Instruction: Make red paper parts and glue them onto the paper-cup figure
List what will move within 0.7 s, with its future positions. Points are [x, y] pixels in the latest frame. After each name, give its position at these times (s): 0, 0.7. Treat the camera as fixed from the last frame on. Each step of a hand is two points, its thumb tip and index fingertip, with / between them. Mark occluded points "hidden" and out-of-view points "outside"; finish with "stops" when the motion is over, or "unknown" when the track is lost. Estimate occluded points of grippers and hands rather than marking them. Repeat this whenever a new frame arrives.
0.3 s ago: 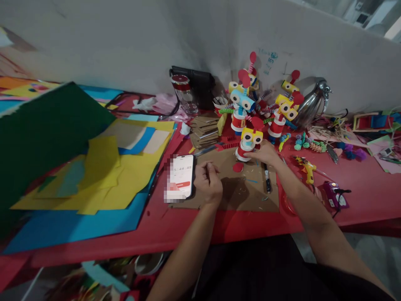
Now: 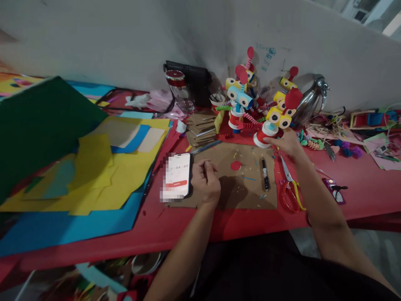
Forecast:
paper-cup robot figure with yellow head: [271, 127] [277, 138]
right hand: [262, 140]/[266, 125] [270, 147]/[275, 137]

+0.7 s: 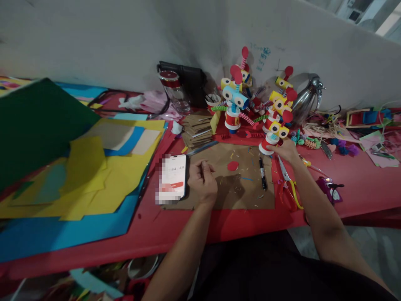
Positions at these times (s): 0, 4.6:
left hand: [204, 162]/[206, 162] [141, 158]/[127, 155]
right hand: [267, 147]/[271, 137] [240, 221]/[233, 211]

